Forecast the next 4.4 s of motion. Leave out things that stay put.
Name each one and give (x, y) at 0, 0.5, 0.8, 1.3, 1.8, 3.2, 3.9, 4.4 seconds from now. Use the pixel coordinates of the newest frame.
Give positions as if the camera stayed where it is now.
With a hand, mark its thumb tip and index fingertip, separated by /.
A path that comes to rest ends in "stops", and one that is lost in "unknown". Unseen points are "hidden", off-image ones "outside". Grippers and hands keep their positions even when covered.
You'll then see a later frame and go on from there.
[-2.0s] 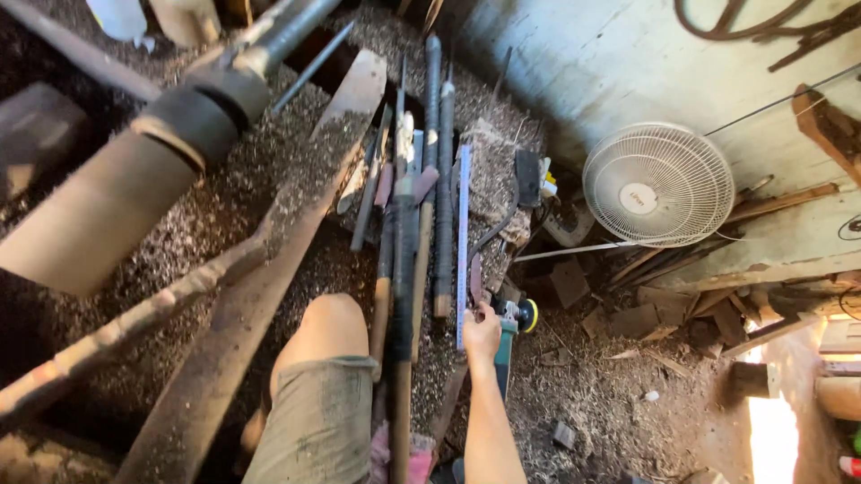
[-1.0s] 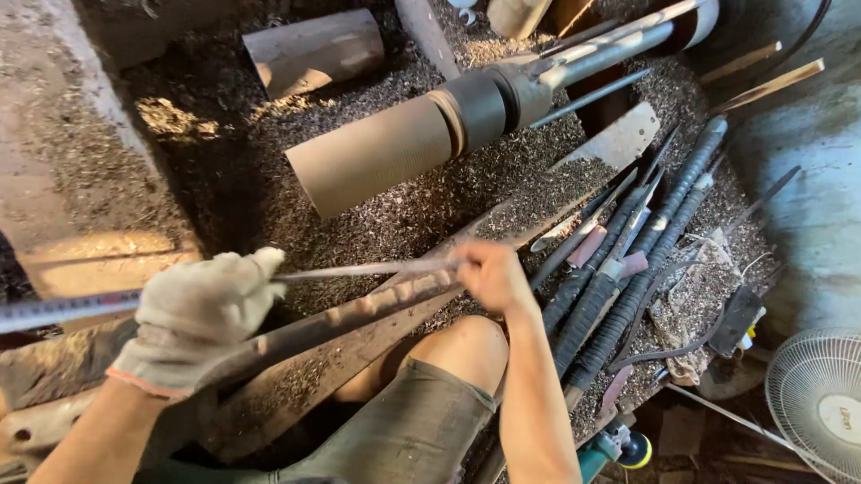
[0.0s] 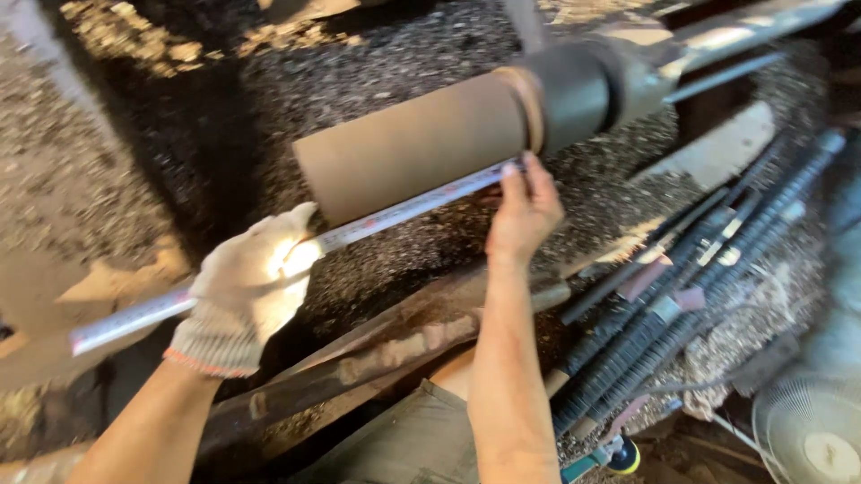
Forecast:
metal measuring ruler: (309, 250) (330, 242) (331, 244) (289, 274) (755, 261) (458, 84) (450, 61) (476, 60)
left hand: (311, 244)/(309, 219) (307, 237)/(314, 214) (308, 237)/(314, 211) (318, 263)/(327, 235) (199, 196)/(206, 211) (292, 186)/(310, 186) (308, 187)/(322, 185) (257, 185)/(280, 189)
right hand: (511, 167)/(526, 150) (518, 161)/(525, 147) (523, 160)/(530, 147) (469, 208)/(501, 184) (775, 335)/(753, 296) (234, 131)/(238, 120) (232, 117)/(239, 100) (249, 108)/(253, 90)

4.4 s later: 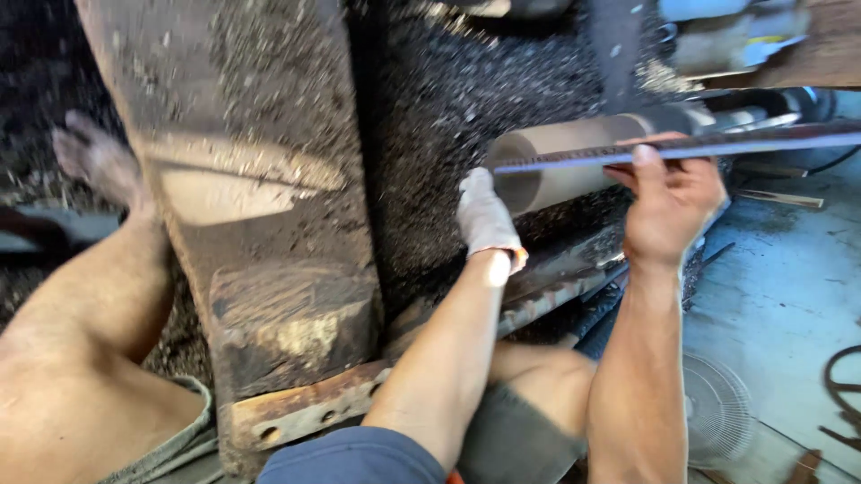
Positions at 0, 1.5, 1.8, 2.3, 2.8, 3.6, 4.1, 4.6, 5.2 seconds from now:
metal measuring ruler: (713, 145) (614, 329) stops
turning chisel with black-wrapped handle: hidden (587, 335) (683, 392) (509, 450) (523, 433) (515, 417) hidden hidden (517, 408)
long wooden tool rest bar with holes: (404, 376) (511, 330) (504, 313) (462, 314) (481, 325) (493, 325) stops
left hand: (474, 167)/(462, 170) (511, 348)/(528, 293) (503, 317)/(498, 285) (493, 300)/(501, 264) (568, 275)/(557, 280) (555, 302)/(545, 285) (551, 301)/(542, 284) (546, 301)/(537, 277) (542, 298)/(532, 277)
right hand: (654, 150)/(660, 140) (565, 389)/(569, 378) (693, 473)/(683, 446) outside/(556, 451) outside/(550, 428) (547, 483)/(556, 404) unknown

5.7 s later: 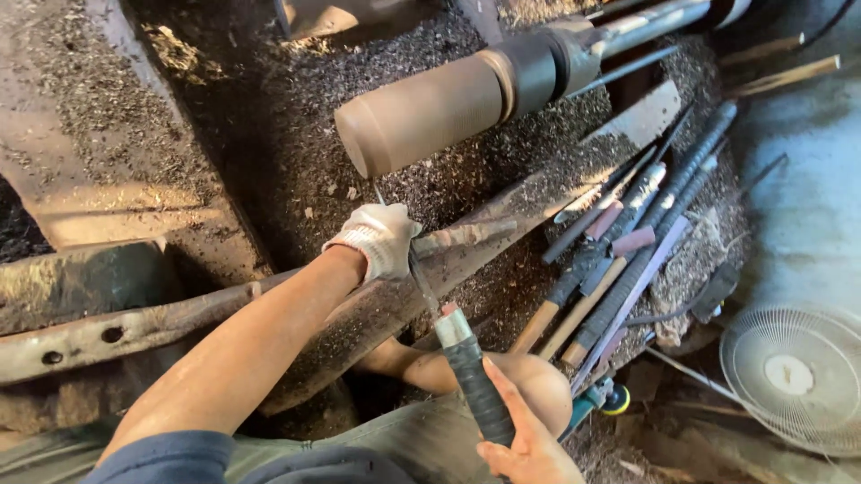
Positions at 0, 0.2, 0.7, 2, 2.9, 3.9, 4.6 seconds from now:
turning chisel with black-wrapped handle: (480, 393) (461, 408) (463, 407) (456, 407) (458, 400) (472, 388) (455, 402)
left hand: (395, 270)/(392, 245) (392, 272)/(384, 253) (385, 271)/(380, 254) (386, 272)/(373, 253) (384, 274)/(378, 257) (381, 276)/(370, 253) (377, 276)/(370, 258)
right hand: (459, 461)/(475, 374) (451, 468)/(472, 380) (459, 467)/(472, 382) (448, 465)/(465, 381) (453, 462)/(467, 373) (471, 445)/(474, 369) (448, 456)/(463, 386)

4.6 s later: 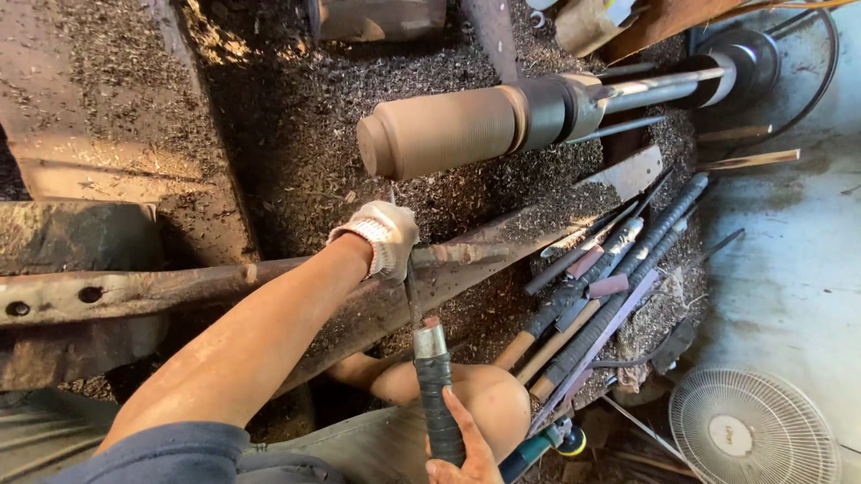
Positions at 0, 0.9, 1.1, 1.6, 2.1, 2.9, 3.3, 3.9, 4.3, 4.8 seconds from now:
turning chisel with black-wrapped handle: (441, 409) (456, 403) (441, 408) (432, 418) (445, 409) (415, 415) (434, 405) (444, 400) (419, 410) (436, 404)
long wooden tool rest bar with holes: (258, 273) (258, 273) (249, 275) (243, 268) stops
right hand: (429, 461)/(449, 394) (447, 471)/(456, 386) (419, 476)/(442, 389) (415, 481)/(437, 407) (436, 474)/(445, 394) (392, 472)/(418, 400) (419, 470)/(432, 395) (427, 464)/(439, 385) (397, 471)/(421, 400) (420, 466)/(432, 397)

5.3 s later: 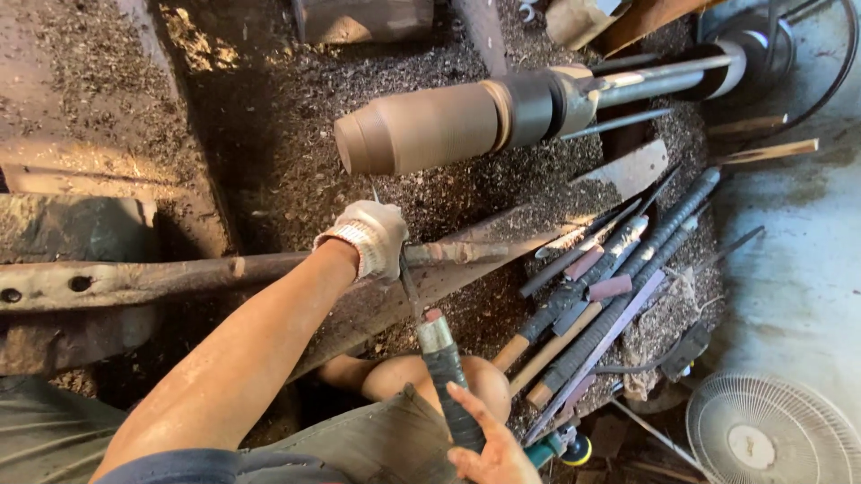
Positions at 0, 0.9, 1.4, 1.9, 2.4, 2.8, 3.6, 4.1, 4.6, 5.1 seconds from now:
turning chisel with black-wrapped handle: (456, 398) (423, 413) (433, 410) (451, 399) (470, 393) (415, 451) (411, 427) (428, 417) (449, 407) (426, 421)
left hand: (383, 277)/(377, 247) (383, 265)/(377, 242) (378, 264)/(374, 246) (382, 279)/(377, 246) (392, 265)/(387, 237) (396, 231)/(380, 239) (367, 264)/(371, 248) (371, 262)/(366, 250) (375, 272)/(363, 254) (375, 267)/(363, 250)
right hand: (450, 457)/(455, 389) (402, 477)/(423, 406) (419, 471)/(433, 401) (446, 459)/(449, 391) (467, 459)/(464, 388) outside/(421, 452) outside/(408, 418) (414, 474)/(424, 406) (442, 470)/(443, 401) (408, 481)/(425, 414)

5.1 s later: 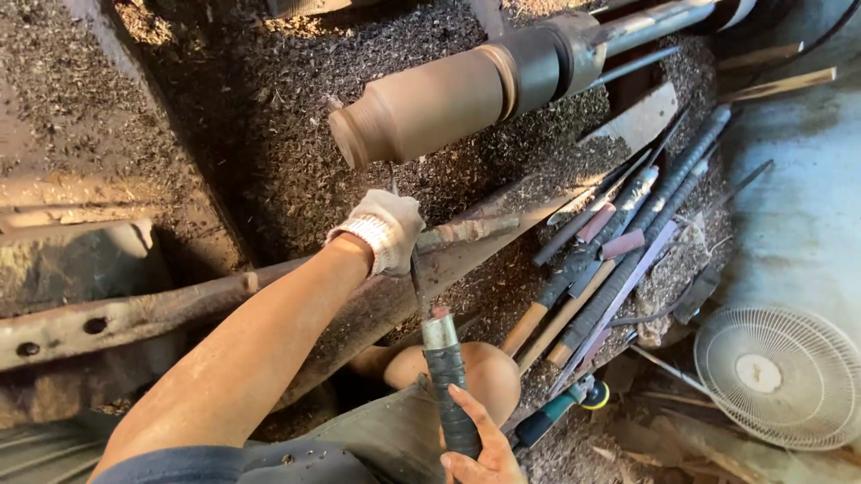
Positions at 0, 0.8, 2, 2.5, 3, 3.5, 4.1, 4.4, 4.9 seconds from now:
right hand: (443, 456)/(453, 392) (464, 452)/(465, 386) (447, 452)/(451, 387) (458, 453)/(458, 386) (439, 455)/(446, 391) (456, 450)/(456, 385) (433, 456)/(442, 395) (445, 454)/(448, 393) (451, 450)/(452, 388)

